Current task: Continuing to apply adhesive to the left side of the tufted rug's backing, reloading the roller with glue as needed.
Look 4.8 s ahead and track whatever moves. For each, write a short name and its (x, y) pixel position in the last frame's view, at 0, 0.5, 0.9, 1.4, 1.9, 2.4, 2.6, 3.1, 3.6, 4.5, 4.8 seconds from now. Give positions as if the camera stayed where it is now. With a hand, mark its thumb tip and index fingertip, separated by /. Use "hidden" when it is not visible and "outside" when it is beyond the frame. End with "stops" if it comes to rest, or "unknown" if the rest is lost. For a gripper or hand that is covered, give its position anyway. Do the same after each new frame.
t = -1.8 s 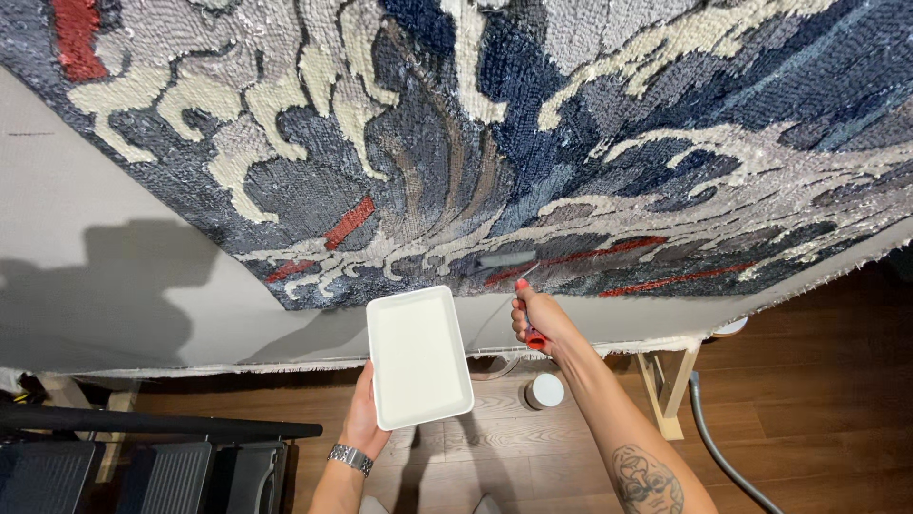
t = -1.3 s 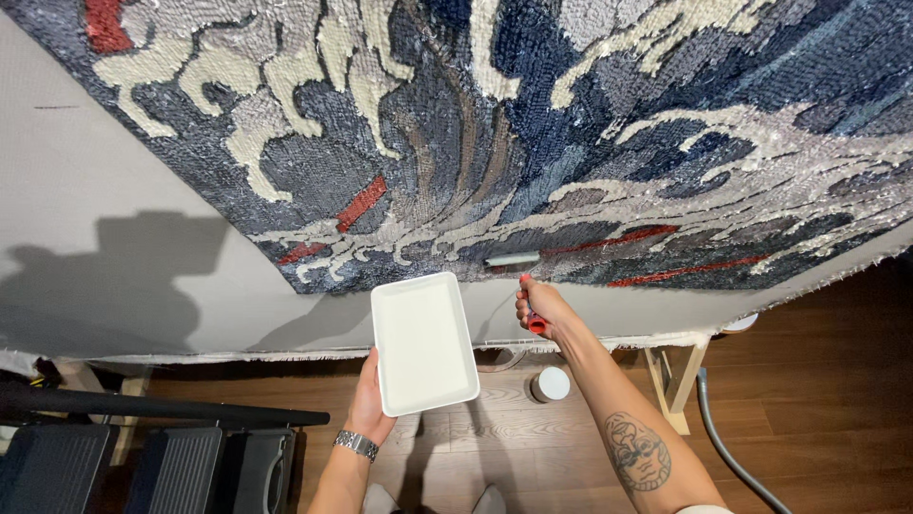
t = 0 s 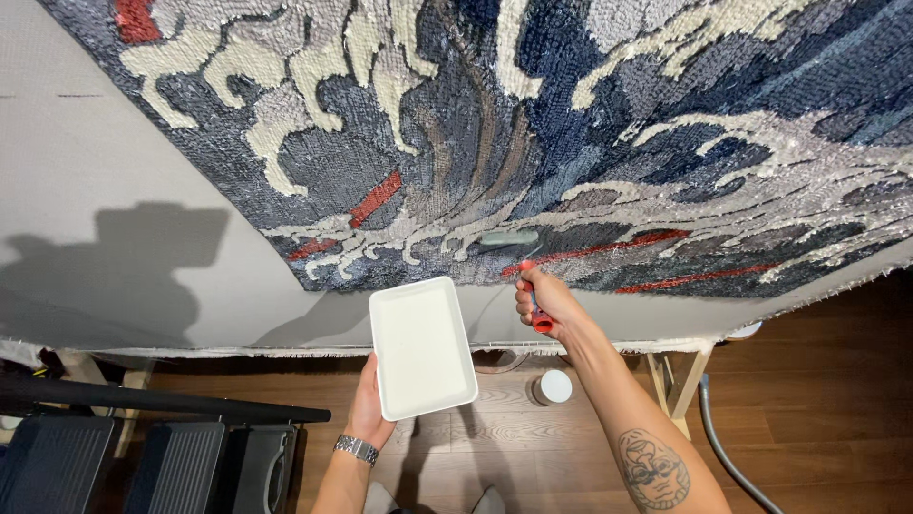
white rectangular glue tray: (422, 348) (412, 353) (420, 347) (414, 351) (420, 351) (405, 359) (412, 356) (448, 349) (461, 347) (451, 346) (450, 347)
small paint roller with red handle: (528, 264) (521, 273) (524, 262) (513, 277) (524, 263) (508, 275) (525, 261) (583, 291) (620, 307) (606, 278) (613, 267)
left hand: (375, 352)/(409, 344) (364, 358)/(398, 350) (373, 351)/(405, 346) (366, 353)/(401, 348) (372, 355)/(406, 347) (356, 367)/(392, 359) (362, 362)/(398, 355) (401, 346)/(433, 343) (415, 343)/(446, 343) (404, 344)/(436, 342) (401, 346)/(435, 346)
right hand: (523, 275)/(523, 284) (517, 274)/(517, 288) (519, 269)/(520, 280) (510, 283)/(513, 285) (517, 265)/(520, 282) (502, 278)/(508, 290) (524, 265)/(525, 278) (586, 302)/(590, 322) (616, 317)/(612, 338) (602, 285)/(599, 303) (608, 277)/(603, 296)

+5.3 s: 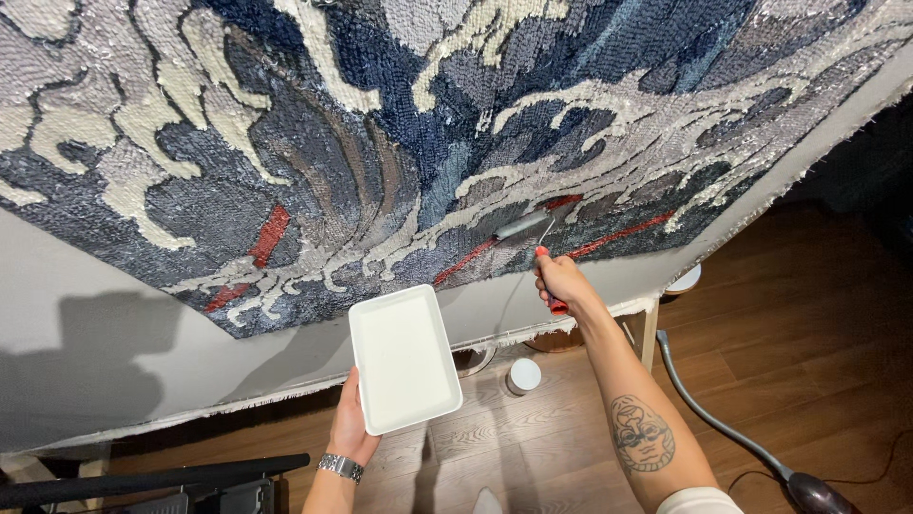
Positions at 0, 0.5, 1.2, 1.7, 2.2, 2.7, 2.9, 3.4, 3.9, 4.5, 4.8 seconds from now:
white rectangular glue tray: (405, 360) (402, 369) (409, 360) (393, 361) (386, 358) (397, 357) (392, 355) (387, 351) (401, 348) (419, 347) (414, 337)
small paint roller with red handle: (541, 251) (530, 234) (529, 220) (454, 196) (500, 216) (424, 208) (431, 207) (504, 225) (431, 308) (422, 309) (431, 300)
left hand: (356, 367)/(391, 360) (353, 377)/(390, 367) (361, 369)/(395, 359) (340, 374)/(376, 361) (334, 368)/(372, 356) (343, 364)/(381, 353) (337, 363)/(376, 350) (334, 356)/(371, 348) (355, 342)/(385, 336) (368, 342)/(396, 339) (364, 338)/(389, 334)
right hand: (540, 255)/(538, 273) (529, 246)/(531, 267) (528, 231)/(543, 253) (470, 216)/(488, 232) (510, 235)/(528, 253) (435, 229)/(459, 244) (444, 227)/(467, 241) (523, 251)/(557, 263) (458, 312)/(489, 314) (448, 313)/(481, 313) (459, 302)/(485, 306)

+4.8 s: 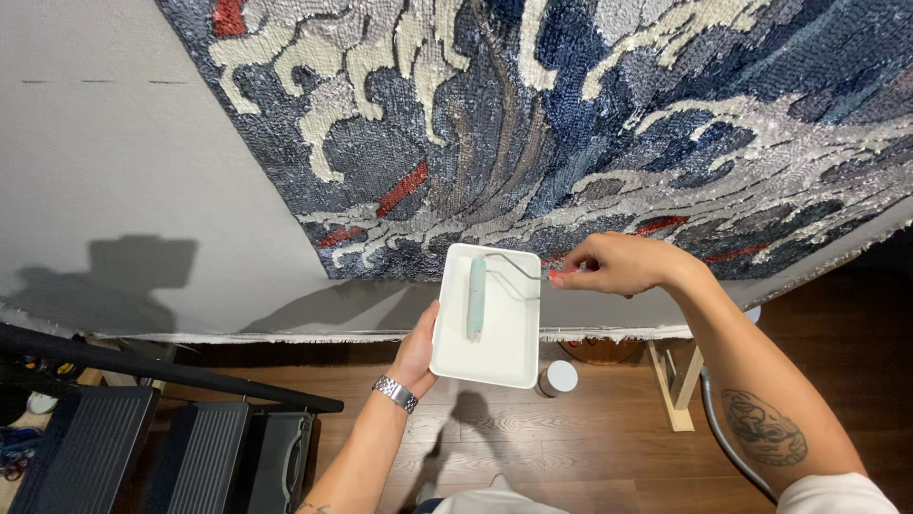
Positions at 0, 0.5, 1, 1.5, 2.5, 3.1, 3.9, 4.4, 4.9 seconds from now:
white rectangular glue tray: (486, 316) (475, 293) (475, 279) (481, 281) (481, 300) (484, 305) stops
small paint roller with red handle: (528, 277) (531, 272) (529, 266) (568, 175) (599, 181) (580, 195) (563, 137) (562, 141) (573, 151)
left hand: (442, 305)/(461, 308) (428, 286)/(448, 288) (428, 273)/(448, 276) (434, 270)/(458, 275) (437, 287)/(461, 291) (443, 292)/(466, 296) (434, 299)/(456, 300) stops
right hand: (557, 283)/(578, 294) (577, 279)/(574, 255) (574, 266)/(575, 243) (593, 210)/(593, 197) (619, 215)/(617, 208) (601, 227)/(601, 220) (585, 175)/(584, 177) (586, 181)/(585, 187) (594, 190)/(594, 195)

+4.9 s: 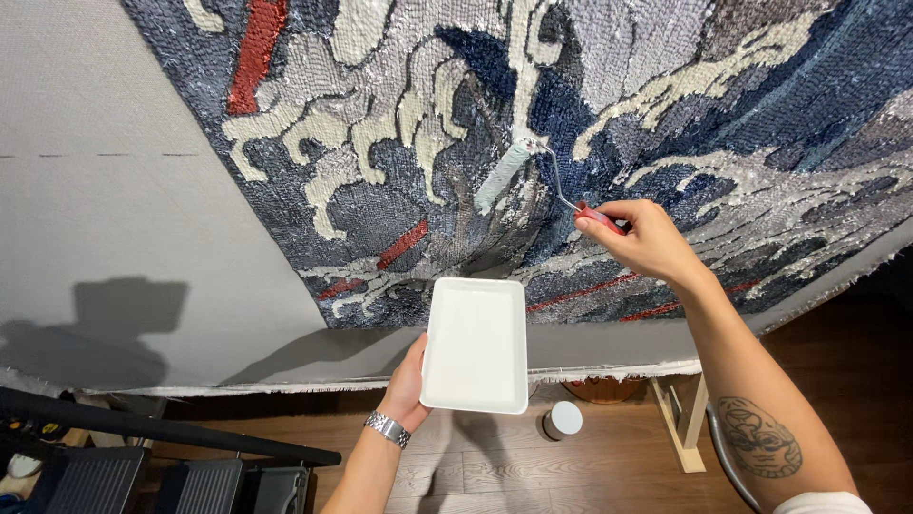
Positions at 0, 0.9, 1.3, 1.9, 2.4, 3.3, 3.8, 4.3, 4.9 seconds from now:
white rectangular glue tray: (475, 346) (476, 347) (480, 348) (476, 349) (461, 354) (421, 361) (419, 360) (414, 365) (409, 363)
small paint roller with red handle: (558, 193) (520, 176) (492, 167) (525, 198) (506, 200) (500, 263) (496, 215) (496, 244) (509, 277)
left hand: (430, 335)/(453, 336) (427, 337)/(457, 344) (429, 338)/(460, 346) (426, 339)/(456, 348) (411, 346)/(444, 347) (371, 356)/(402, 356) (369, 353)/(403, 353) (364, 356)/(396, 359) (359, 355)/(392, 357)
right hand: (580, 229)/(581, 233) (538, 209)/(560, 235) (511, 201)/(541, 226) (541, 232)/(571, 255) (506, 234)/(515, 260) (494, 285)/(494, 310) (488, 243)/(490, 270) (490, 265)/(490, 297) (498, 299)/(491, 322)

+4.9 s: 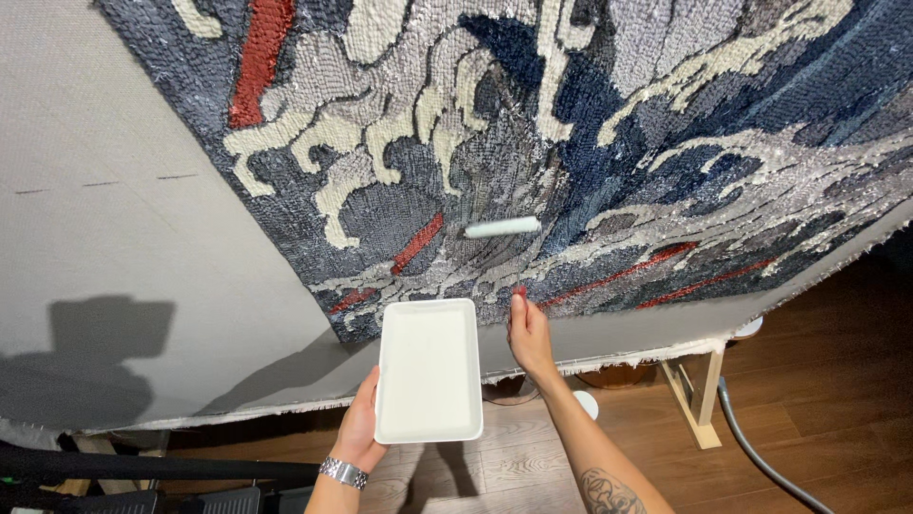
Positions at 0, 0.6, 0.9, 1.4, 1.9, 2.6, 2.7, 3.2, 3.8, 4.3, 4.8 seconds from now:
white rectangular glue tray: (429, 371) (444, 366) (445, 372) (440, 373) (446, 376) (464, 381) (466, 377) (455, 385) (455, 382) (456, 376) (468, 381)
small paint roller with red handle: (524, 274) (556, 234) (550, 258) (601, 221) (552, 180) (505, 202) (544, 205) (497, 207) (586, 214) (524, 218) (570, 224)
left hand: (378, 368)/(411, 366) (391, 360)/(426, 359) (393, 368)/(427, 365) (388, 368)/(423, 365) (396, 370)/(429, 371) (414, 376)/(448, 374) (415, 373)/(449, 372) (403, 383)/(437, 379) (403, 376)/(437, 374) (409, 374)/(433, 376) (418, 374)/(449, 373)
right hand: (515, 298)/(509, 321) (546, 257)/(535, 291) (545, 279)/(549, 306) (607, 247)/(615, 272) (574, 208)/(601, 224) (532, 220)/(564, 225) (565, 223)/(593, 233) (518, 226)/(543, 236) (605, 235)/(633, 249) (544, 235)/(570, 245) (588, 244)/(612, 258)

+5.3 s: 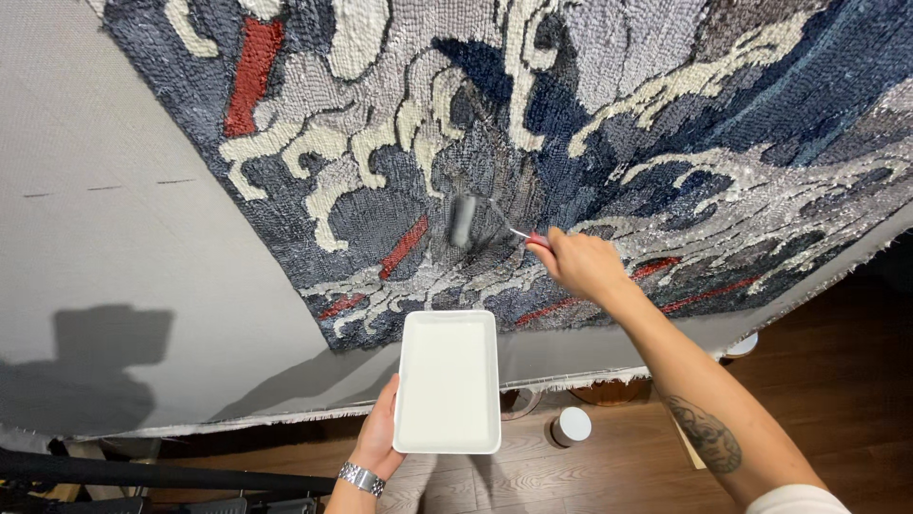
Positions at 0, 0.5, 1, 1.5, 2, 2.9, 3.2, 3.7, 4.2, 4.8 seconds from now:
white rectangular glue tray: (448, 381) (449, 387) (436, 380) (437, 384) (422, 383) (434, 374) (427, 376) (432, 374) (433, 375) (420, 386)
small paint roller with red handle: (511, 228) (521, 227) (518, 217) (515, 214) (400, 174) (478, 168) (410, 175) (589, 169) (626, 180) (562, 243)
left hand: (398, 375)/(431, 374) (405, 380)/(420, 384) (386, 374)/(420, 371) (388, 377)/(419, 373) (367, 385)/(404, 376) (380, 372)/(417, 362) (372, 377)/(409, 366) (381, 371)/(416, 365) (380, 376)/(414, 368) (365, 391)/(401, 382)
right hand: (530, 245)/(555, 256) (537, 249)/(555, 267) (536, 237)/(557, 258) (531, 238)/(559, 267) (426, 195)/(470, 212) (499, 182)/(558, 212) (431, 187)/(489, 209) (608, 186)/(665, 228) (648, 200)/(692, 232) (596, 266)/(616, 283)

